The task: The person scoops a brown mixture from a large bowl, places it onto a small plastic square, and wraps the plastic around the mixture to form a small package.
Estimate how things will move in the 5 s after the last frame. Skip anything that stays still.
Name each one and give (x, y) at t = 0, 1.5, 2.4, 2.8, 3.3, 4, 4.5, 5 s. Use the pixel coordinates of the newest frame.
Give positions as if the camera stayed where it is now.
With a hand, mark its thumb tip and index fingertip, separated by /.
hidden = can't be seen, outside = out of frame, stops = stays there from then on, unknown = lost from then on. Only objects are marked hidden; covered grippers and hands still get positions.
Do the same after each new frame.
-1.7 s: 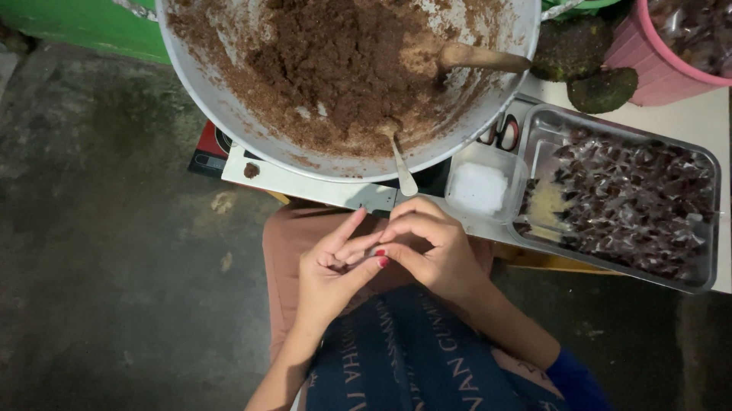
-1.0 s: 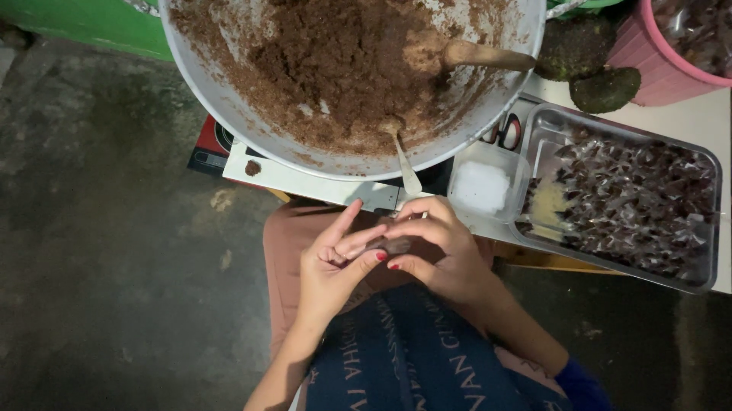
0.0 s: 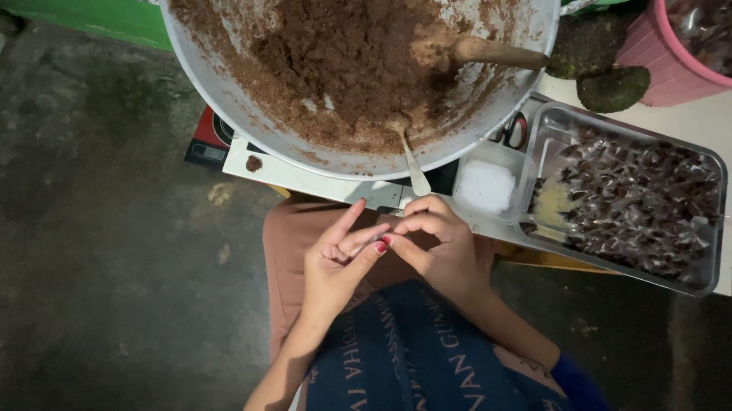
small clear plastic packet of brown mixture: (381, 237) (384, 245) (373, 253) (377, 255) (377, 254) (381, 249) stops
left hand: (377, 247)/(360, 203) (385, 255)/(348, 190) (372, 258)/(367, 200) (373, 256)/(372, 203) (374, 260)/(365, 201) (380, 247)/(356, 200) (378, 247)/(349, 194) (378, 248)/(345, 195)
right hand: (390, 241)/(397, 234) (393, 237)/(388, 236) (385, 243)/(380, 241) (384, 242)/(381, 238) (383, 239)/(380, 239) (385, 238)/(385, 236) stops

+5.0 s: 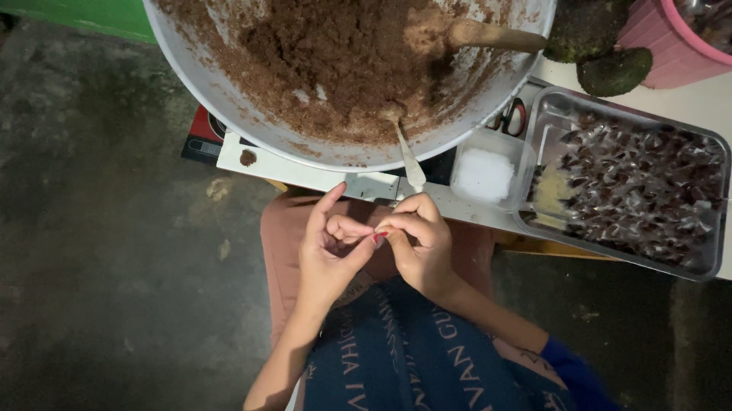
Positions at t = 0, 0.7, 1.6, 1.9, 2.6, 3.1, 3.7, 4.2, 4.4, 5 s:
left hand: (374, 240)/(340, 187) (377, 235)/(370, 228) (387, 241)/(382, 234) (387, 242)/(381, 237) (368, 229)/(374, 220) (374, 228)/(386, 226) (378, 235)/(381, 228) (379, 236)/(379, 231) (379, 238)/(378, 233) (379, 243)/(358, 237)
right hand: (383, 226)/(382, 224) (395, 216)/(398, 209) (391, 222)/(393, 215) (388, 224)/(389, 222) (384, 245)/(381, 218) (391, 249)/(382, 219) (386, 250)/(390, 229) (390, 247)/(388, 222) (389, 245)/(389, 225) (389, 247)/(393, 237)

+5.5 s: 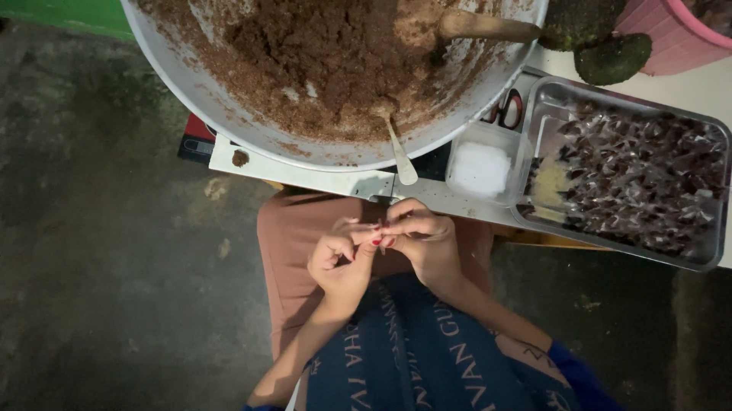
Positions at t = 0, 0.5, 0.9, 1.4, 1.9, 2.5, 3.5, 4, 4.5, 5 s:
small clear plastic packet of brown mixture: (383, 237) (385, 233) (385, 231) (384, 227) (389, 233) (387, 234) (393, 225) stops
left hand: (370, 239)/(350, 252) (372, 229)/(358, 214) (375, 239)/(374, 222) (378, 232)/(377, 223) (385, 237)/(384, 225) (384, 238)/(382, 228) (383, 236)/(383, 218) (390, 234)/(388, 220) stops
right hand: (382, 242)/(384, 233) (391, 229)/(383, 225) (395, 226)/(391, 220) (388, 238)/(389, 221) (394, 234)/(396, 226) (392, 237)/(395, 231) (405, 223)/(398, 214) (400, 230)/(395, 222) (400, 234)/(401, 226) (397, 235)/(398, 228)

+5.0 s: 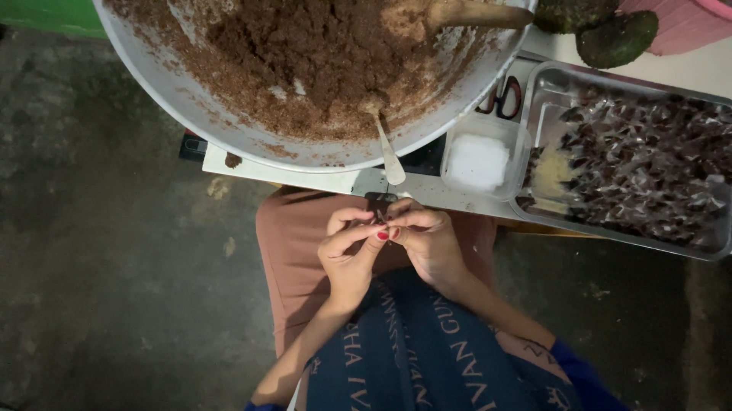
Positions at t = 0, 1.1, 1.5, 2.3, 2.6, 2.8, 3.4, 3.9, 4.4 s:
small clear plastic packet of brown mixture: (385, 225) (385, 222) (389, 229) (390, 229) (389, 231) (391, 231) (393, 225) (393, 224) (400, 233)
left hand: (386, 234)/(381, 223) (351, 228)/(366, 209) (393, 242)/(382, 217) (388, 239)/(383, 228) (388, 239)/(377, 230) (378, 235)/(380, 226) (377, 235)/(350, 217) (387, 229)/(349, 194) (391, 231)/(359, 203)
right hand: (392, 232)/(392, 226) (400, 220)/(390, 218) (403, 221)/(396, 219) (402, 220)/(396, 218) (400, 222)/(393, 222) (401, 222)/(394, 222) (407, 218)/(402, 214) (404, 225)/(398, 215) (404, 229)/(402, 222)

